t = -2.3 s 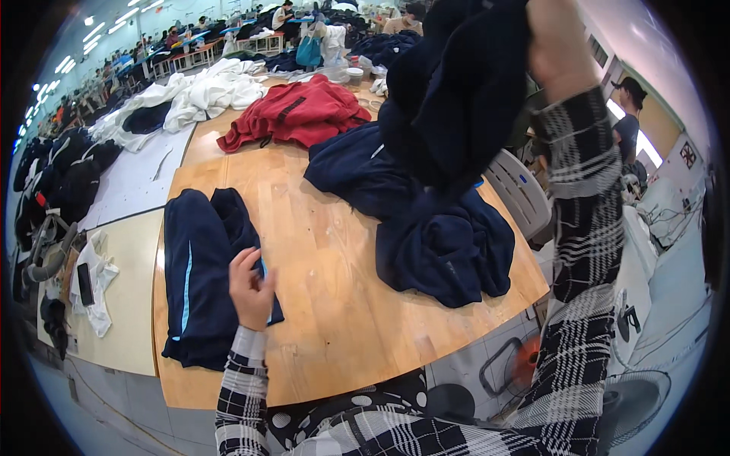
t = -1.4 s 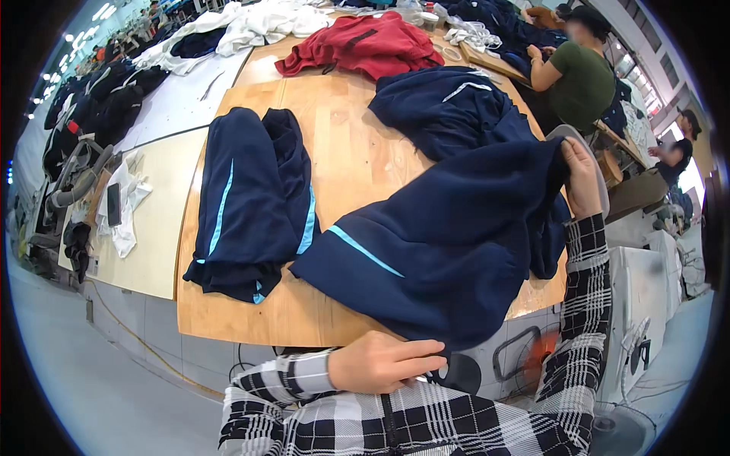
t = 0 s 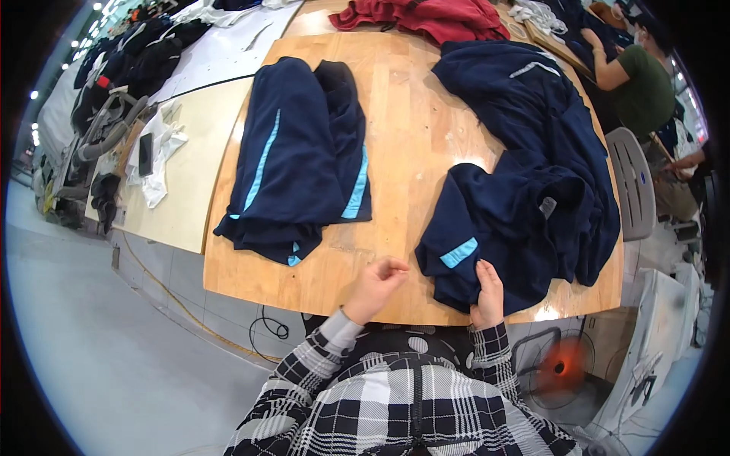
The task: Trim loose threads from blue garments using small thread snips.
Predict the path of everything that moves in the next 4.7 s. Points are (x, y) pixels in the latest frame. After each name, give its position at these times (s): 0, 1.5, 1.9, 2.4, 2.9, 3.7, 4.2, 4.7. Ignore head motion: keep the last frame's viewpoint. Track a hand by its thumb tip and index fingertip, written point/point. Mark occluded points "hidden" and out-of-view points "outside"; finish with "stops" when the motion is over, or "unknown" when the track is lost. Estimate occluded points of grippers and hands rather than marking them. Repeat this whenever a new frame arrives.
left hand: (407, 274)/(408, 267) (420, 246)/(423, 239) (441, 273)/(442, 268) (457, 289)/(460, 283) (457, 293)/(458, 287) unknown
right hand: (481, 264)/(474, 259) (516, 272)/(519, 262) (509, 277)/(513, 266) (469, 294)/(487, 282) (467, 297)/(486, 281) (464, 301)/(482, 287) (468, 289)/(452, 274) (466, 291)/(452, 275)

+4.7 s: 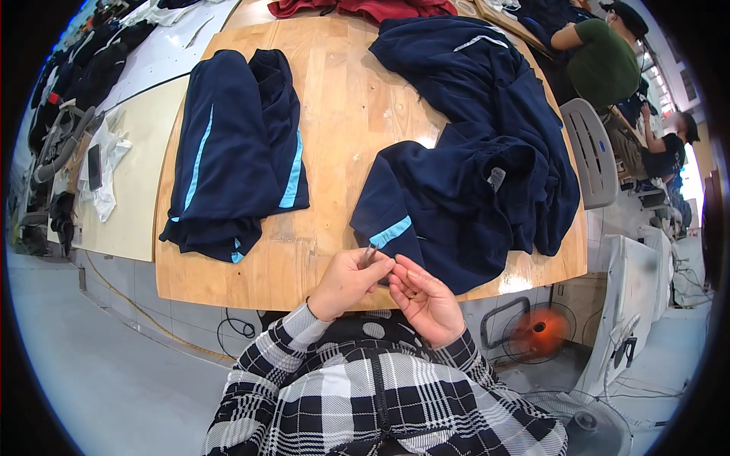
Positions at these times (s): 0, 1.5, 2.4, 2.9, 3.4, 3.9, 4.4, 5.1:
small metal thread snips: (366, 258) (360, 267) (388, 283) (387, 283) (384, 282) (385, 281) (385, 273) (386, 272)
left hand: (391, 259)/(392, 266) (382, 272)/(386, 276) (390, 291)/(395, 275) (390, 290)/(397, 278) (388, 289)/(397, 278) (387, 287)/(396, 277) (386, 277)/(393, 282) (389, 274)/(397, 276)
right hand: (415, 272)/(399, 256) (380, 324)/(369, 305) (387, 335)/(396, 286) unknown

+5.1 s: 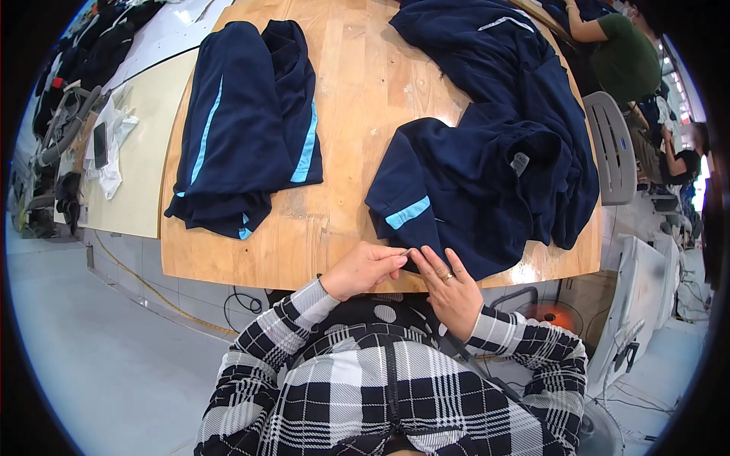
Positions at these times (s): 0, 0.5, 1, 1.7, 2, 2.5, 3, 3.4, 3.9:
small metal thread snips: (400, 254) (400, 251) (395, 248) (392, 246) (368, 258) (392, 243) (415, 248) stops
left hand: (403, 256)/(411, 258) (403, 254)/(411, 254) (398, 249)/(399, 263) (390, 247)/(394, 258) (382, 240)/(394, 242) (394, 245)/(405, 240) (416, 256)/(424, 244) stops
right hand: (430, 291)/(420, 263) (437, 288)/(422, 260) (434, 282)/(415, 255) (435, 280)/(416, 254) (440, 278)/(421, 248) (425, 297)/(427, 244) (406, 312)/(417, 257) unknown

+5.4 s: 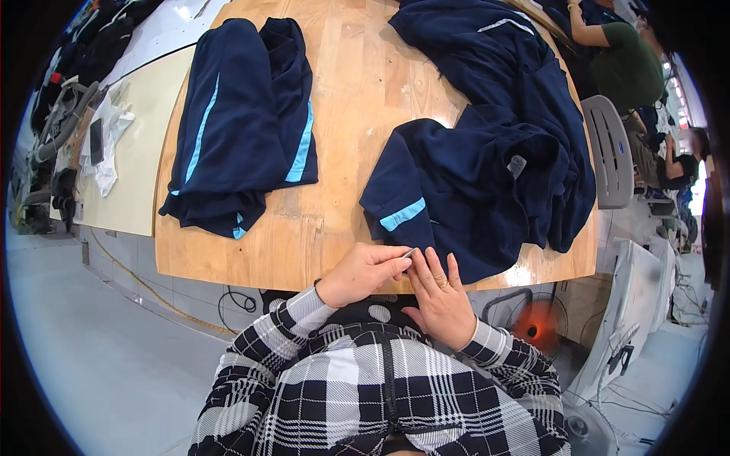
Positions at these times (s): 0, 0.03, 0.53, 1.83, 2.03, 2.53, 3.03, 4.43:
small metal thread snips: (405, 254) (405, 254) (405, 254) hidden hidden (341, 211) hidden (314, 182)
left hand: (406, 261)/(415, 253) (407, 261)/(415, 253) (409, 261)/(416, 252) (390, 246)/(399, 244) (374, 239)/(384, 234) (358, 221)/(362, 212) (374, 216)/(378, 205) (337, 178)/(340, 189)

